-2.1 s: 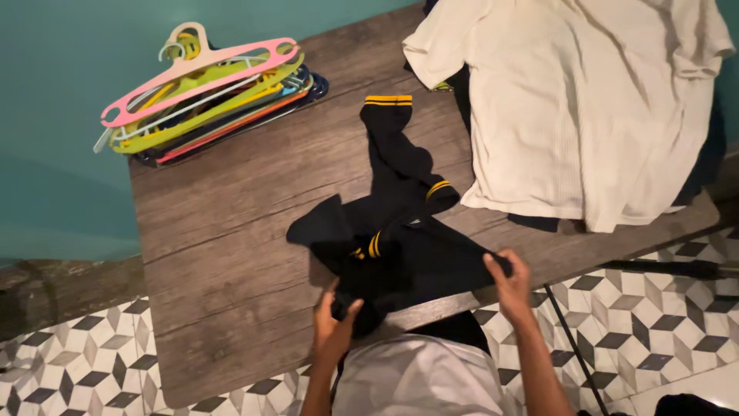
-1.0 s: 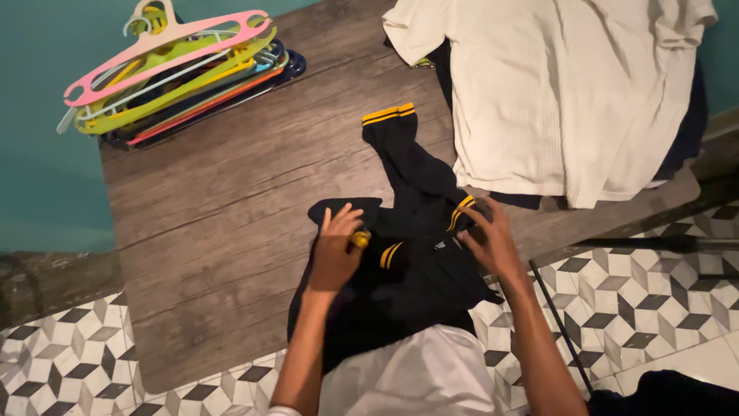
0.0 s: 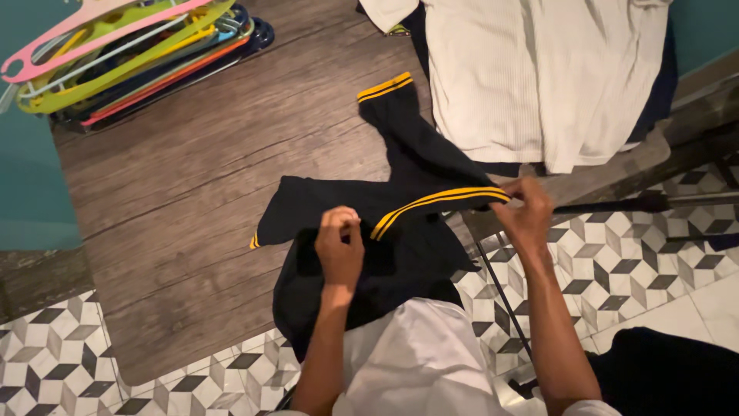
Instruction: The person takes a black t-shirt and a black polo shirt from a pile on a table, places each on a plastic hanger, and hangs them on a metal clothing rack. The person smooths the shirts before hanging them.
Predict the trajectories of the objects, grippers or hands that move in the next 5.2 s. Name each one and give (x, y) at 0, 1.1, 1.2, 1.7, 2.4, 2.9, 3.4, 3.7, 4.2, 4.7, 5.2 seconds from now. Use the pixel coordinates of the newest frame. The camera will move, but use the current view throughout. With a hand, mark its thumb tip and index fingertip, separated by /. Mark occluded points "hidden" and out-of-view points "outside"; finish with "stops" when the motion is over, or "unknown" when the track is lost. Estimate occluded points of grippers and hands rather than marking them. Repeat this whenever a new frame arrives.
black polo shirt with yellow trim: (393, 254) (376, 266) (377, 257) (371, 231) (372, 227) (377, 214) (374, 216) (354, 224) (359, 228) (360, 200) (361, 193)
left hand: (358, 215)/(353, 217) (313, 221)/(299, 215) (309, 200)/(300, 189) (296, 138)/(288, 114) (333, 151)/(324, 140) (340, 114)/(326, 91) (319, 181)/(315, 179) (235, 179)/(233, 185) (258, 206)/(250, 192) (211, 160)/(186, 151) (296, 292)/(292, 292)
right hand: (495, 199)/(507, 193) (494, 208)/(501, 194) (476, 190)/(479, 168) (431, 113)/(423, 106) (401, 123)/(404, 109) (396, 98)/(396, 78) (437, 146)/(446, 128) (445, 138)/(460, 146) (484, 165)/(480, 143) (506, 81)/(524, 63) (459, 247)/(471, 241)

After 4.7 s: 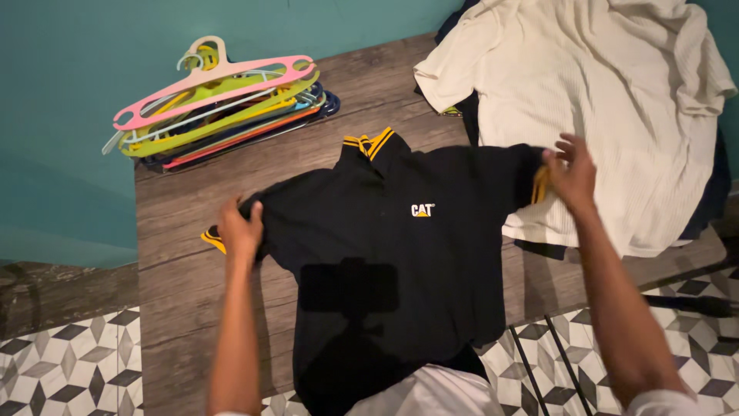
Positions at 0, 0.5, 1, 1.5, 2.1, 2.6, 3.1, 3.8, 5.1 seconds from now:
black polo shirt with yellow trim: (395, 252) (395, 245) (402, 252) (410, 263) (412, 255) (411, 260) (408, 260) (411, 267) (412, 265)
left hand: (259, 201)/(238, 191) (323, 338)/(318, 337) (300, 339)/(291, 325) (322, 399)/(306, 378) (346, 370)/(332, 368) (349, 382)/(335, 374) (329, 355)/(321, 352) (323, 287)/(319, 288) (366, 172)/(361, 168)
right hand: (545, 152)/(563, 136) (491, 309)/(503, 304) (552, 300)/(563, 298) (549, 327)/(565, 314) (511, 315)/(499, 327) (529, 334)/(540, 313) (533, 310)/(540, 307) (517, 267)/(520, 257) (418, 155)/(424, 152)

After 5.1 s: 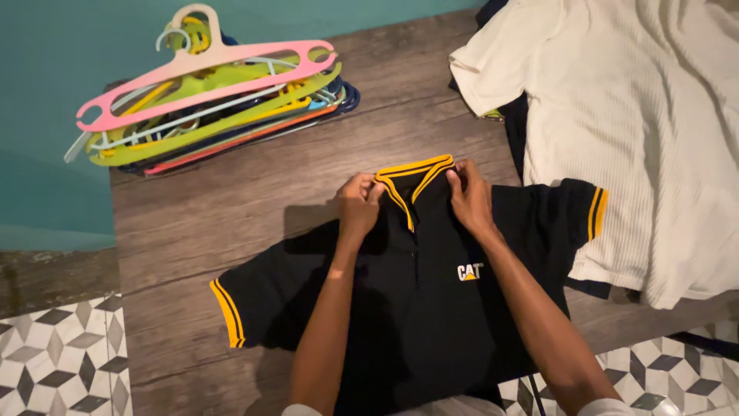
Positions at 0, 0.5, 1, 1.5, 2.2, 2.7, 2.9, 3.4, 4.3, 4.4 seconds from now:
black polo shirt with yellow trim: (425, 295) (422, 285) (427, 287) (419, 280) (417, 283) (418, 288) stops
left hand: (383, 184)/(377, 179) (378, 166)/(368, 173) (458, 245)/(451, 231) (480, 280)/(469, 250) (475, 280)/(467, 258) (306, 261)/(298, 255) (268, 277)/(242, 257) (266, 272)/(238, 248) (302, 387)/(304, 390) (298, 381)/(303, 386)
right hand: (449, 171)/(456, 167) (442, 164)/(454, 170) (571, 203)/(601, 201) (614, 204)/(620, 213) (629, 245)/(696, 252) (440, 270)/(456, 236) (433, 267)/(446, 232) (435, 269)/(445, 233) (562, 348)/(570, 350) (575, 351)/(578, 351)

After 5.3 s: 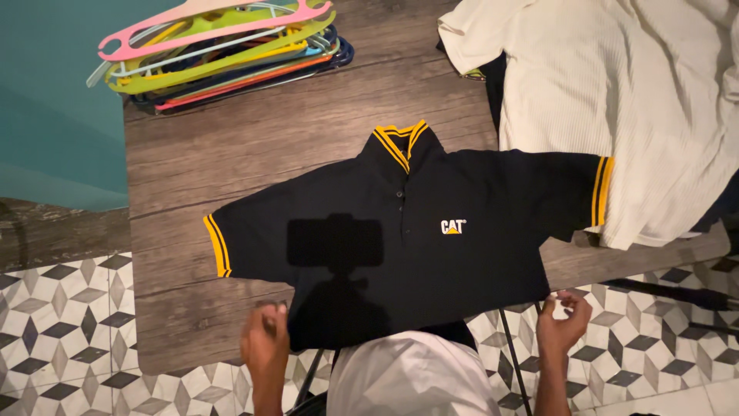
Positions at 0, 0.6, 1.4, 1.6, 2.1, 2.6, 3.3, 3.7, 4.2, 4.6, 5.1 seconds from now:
pink plastic hanger: (214, 18) (214, 18) (214, 18) (214, 18) (214, 18) (223, 14) (233, 17) (249, 52) (347, 151) (485, 227) (441, 178)
left hand: (284, 307)/(276, 309) (317, 197)/(299, 172) (372, 182)/(360, 161) (367, 182)/(356, 162) (330, 138)/(324, 128) (263, 54)/(249, 33) (253, 49)/(252, 47) (268, 94)/(270, 84) (346, 181)/(355, 179) (441, 237)/(446, 233) (434, 212)/(443, 210)
right hand: (552, 298)/(561, 296) (503, 187)/(515, 161) (426, 183)/(429, 158) (421, 174)/(426, 154) (375, 124)/(372, 106) (339, 29)/(338, 7) (343, 34)/(342, 23) (375, 84)/(374, 71) (458, 190)/(461, 178) (435, 254)/(475, 211) (438, 238)/(468, 201)

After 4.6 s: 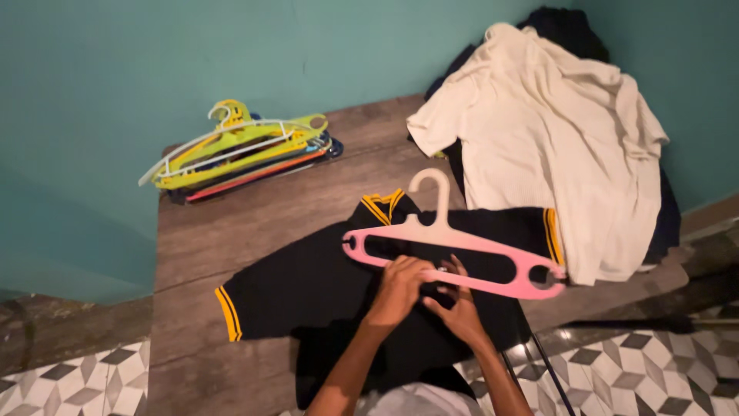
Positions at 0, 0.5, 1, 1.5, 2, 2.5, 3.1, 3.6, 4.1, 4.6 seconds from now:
pink plastic hanger: (450, 248) (418, 225) (444, 249) (444, 251) (443, 248) (438, 238) (385, 228) stops
left hand: (426, 272)/(429, 269) (420, 256)/(428, 256) (390, 243)/(381, 234) (387, 227)/(375, 227) (354, 209)/(355, 215) (361, 208)/(361, 213) (353, 216)/(350, 222) (414, 222)/(408, 204) (416, 217)/(412, 215) (415, 218)/(416, 218)
right hand: (428, 300)/(456, 258) (428, 283)/(449, 250) (442, 288)/(476, 268) (444, 291)/(479, 270) (461, 293)/(482, 255) (477, 276)/(478, 231) (417, 261)/(415, 219) (420, 254)/(413, 215) (412, 251)/(418, 242) (387, 251)/(410, 223)

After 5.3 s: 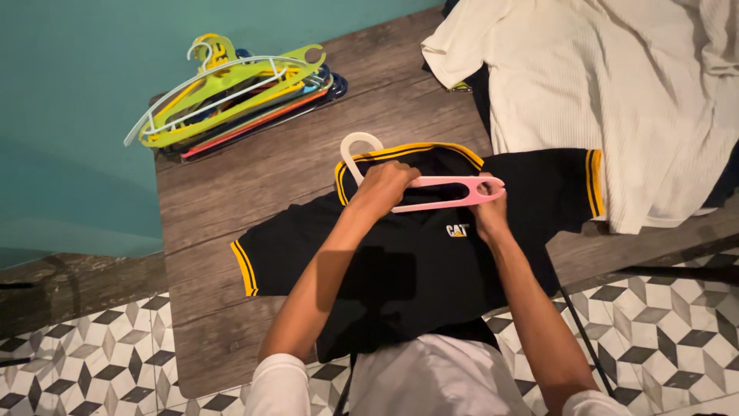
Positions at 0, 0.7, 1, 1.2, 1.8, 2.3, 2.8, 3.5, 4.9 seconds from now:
pink plastic hanger: (383, 192) (379, 192) (387, 189) (390, 181) (393, 168) stops
left hand: (402, 184)/(412, 180) (393, 184)/(397, 182) (409, 182)/(411, 178) (412, 170)/(413, 167) (406, 153)/(415, 134) (315, 205)/(302, 192) (271, 210)/(268, 209) (339, 212)/(314, 188) (376, 161)/(363, 158)
right hand: (472, 181)/(474, 185) (497, 169)/(496, 166) (469, 161)/(468, 162) (447, 173)/(449, 172) (436, 201)/(436, 198) (566, 182)/(590, 168) (632, 179)/(643, 180) (399, 176)/(393, 161) (438, 150)/(441, 146)

